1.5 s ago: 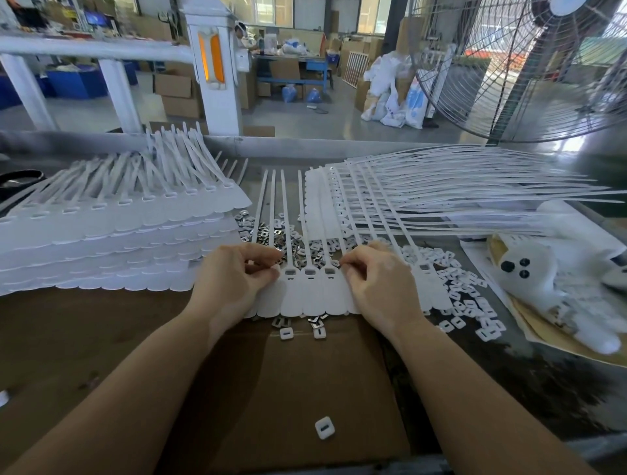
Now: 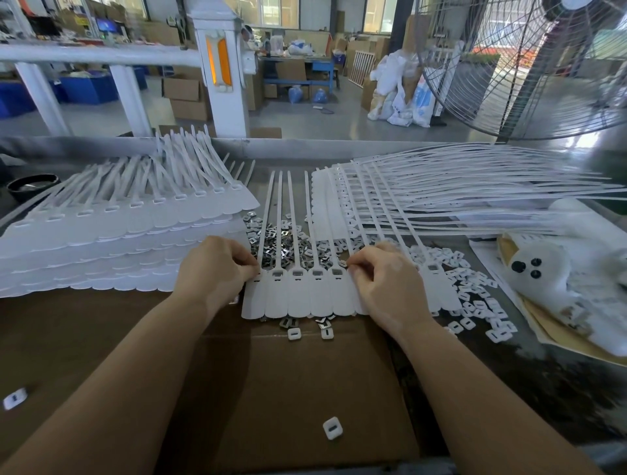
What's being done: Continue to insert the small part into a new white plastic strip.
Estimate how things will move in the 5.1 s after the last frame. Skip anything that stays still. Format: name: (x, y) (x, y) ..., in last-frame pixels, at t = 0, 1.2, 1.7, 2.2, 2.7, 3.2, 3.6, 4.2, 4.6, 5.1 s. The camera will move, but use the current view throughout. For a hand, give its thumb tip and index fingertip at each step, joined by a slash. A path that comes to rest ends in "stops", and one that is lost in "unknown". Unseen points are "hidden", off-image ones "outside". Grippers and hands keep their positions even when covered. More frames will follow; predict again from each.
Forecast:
left hand: (258, 265)/(261, 267) (259, 266)/(270, 262) (295, 243)/(300, 247) (306, 241)/(314, 244) (286, 246)/(293, 246) (279, 271)/(281, 272) (277, 273)/(280, 272) (277, 266)/(283, 270) (276, 269)/(283, 270) (275, 267)/(279, 267)

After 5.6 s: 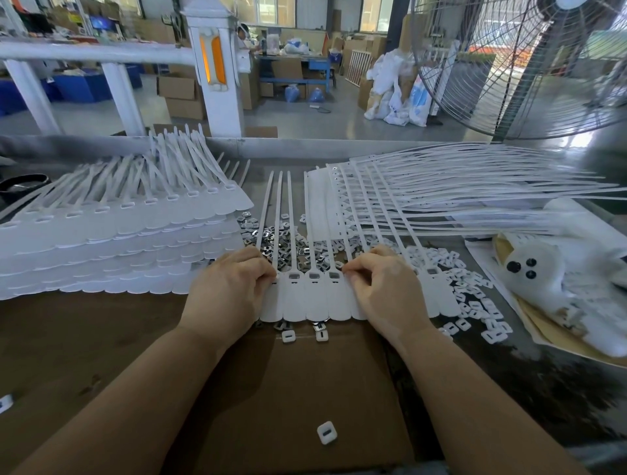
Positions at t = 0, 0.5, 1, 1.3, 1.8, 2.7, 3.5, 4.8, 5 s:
left hand: (270, 270)/(275, 273) (277, 276)/(273, 282) (318, 262)/(318, 263) (320, 262)/(320, 264) (321, 258)/(328, 256) (298, 267)/(300, 269) (297, 272)/(299, 274) (296, 250)/(303, 251) (317, 253)/(322, 250)
right hand: (347, 265)/(343, 264) (348, 266)/(342, 265) (346, 247)/(337, 249) (340, 255)/(333, 254) (321, 261)/(323, 262) (345, 264)/(339, 262) (344, 265)/(338, 263) (345, 260)/(336, 258) (343, 252)/(333, 251)

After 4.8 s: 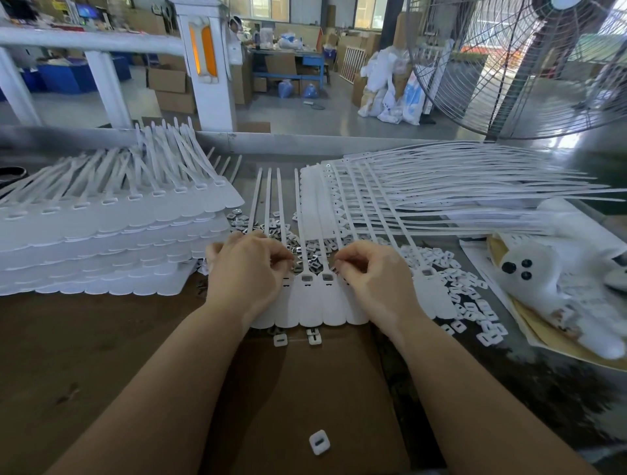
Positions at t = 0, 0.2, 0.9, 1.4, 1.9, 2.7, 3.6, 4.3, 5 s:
small white square insert: hidden hidden hidden (346, 248) (320, 262) (313, 274) hidden hidden hidden
left hand: (289, 249)/(296, 250) (311, 252)/(315, 249) (310, 257)/(317, 261) (310, 258)/(317, 259) (323, 255)/(325, 257) (312, 256)/(321, 263) (313, 265)/(317, 266) (313, 271)/(315, 272) (309, 264)/(311, 270)
right hand: (339, 260)/(330, 257) (337, 252)/(327, 251) (342, 246)/(328, 242) (350, 244)/(341, 234) (323, 262)/(319, 254) (341, 261)/(331, 258) (339, 261)/(329, 258) (341, 260)/(330, 256) (360, 249)/(345, 236)

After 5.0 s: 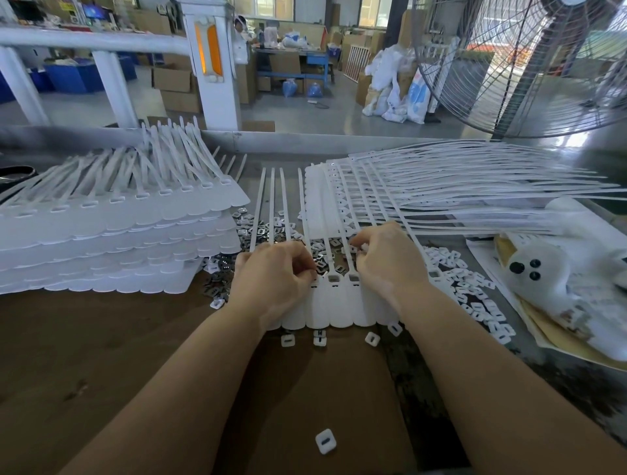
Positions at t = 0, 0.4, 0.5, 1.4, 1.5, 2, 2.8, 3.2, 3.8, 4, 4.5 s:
small white square insert: hidden hidden hidden (343, 253) (347, 256) (334, 261) (327, 266) stops
right hand: (365, 248)/(351, 236) (363, 246)/(355, 241) (365, 245)/(356, 241) (355, 245)/(345, 246) (352, 248)/(343, 248) (336, 260)/(328, 255) (325, 262)/(323, 266) (326, 263)/(320, 266) (324, 265)/(318, 264) (327, 262)/(320, 262) (330, 264)/(322, 262)

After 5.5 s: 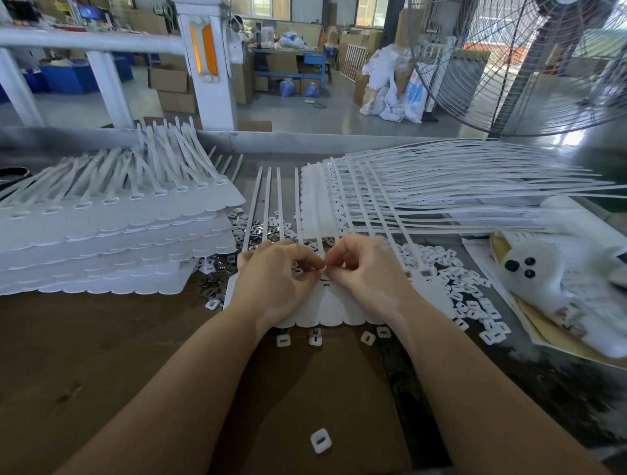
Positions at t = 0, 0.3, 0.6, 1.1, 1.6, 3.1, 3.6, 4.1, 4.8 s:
left hand: (320, 262)/(328, 264) (323, 263)/(330, 263) (327, 261)/(330, 265) (329, 263)/(325, 270) (331, 265)/(325, 273) (328, 254)/(323, 270) (331, 254)/(329, 262) (328, 269)/(326, 271) (329, 263)/(326, 269)
right hand: (322, 269)/(322, 263) (319, 267)/(323, 262) (321, 266)/(323, 261) (340, 252)/(336, 247) (346, 247)/(345, 242) (337, 252)/(335, 249) (327, 256)/(324, 257) (334, 250)/(328, 252) (333, 252)/(327, 254)

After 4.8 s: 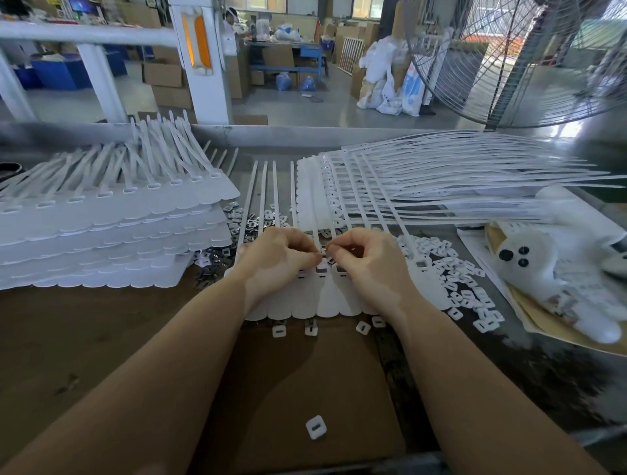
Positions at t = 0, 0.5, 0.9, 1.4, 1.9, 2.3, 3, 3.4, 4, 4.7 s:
left hand: (325, 255)/(322, 261) (326, 257)/(319, 262) (326, 264)/(318, 266) (326, 263)/(318, 257) (316, 260)/(330, 264) (314, 261)/(325, 266) stops
right hand: (329, 244)/(323, 245) (329, 244)/(323, 245) (329, 245)/(323, 246) (349, 231)/(343, 230) (381, 237)/(368, 230) (366, 241)/(355, 234) (376, 236)/(360, 226) (388, 235)/(377, 225) (383, 233)/(377, 228) (362, 232)/(353, 230)

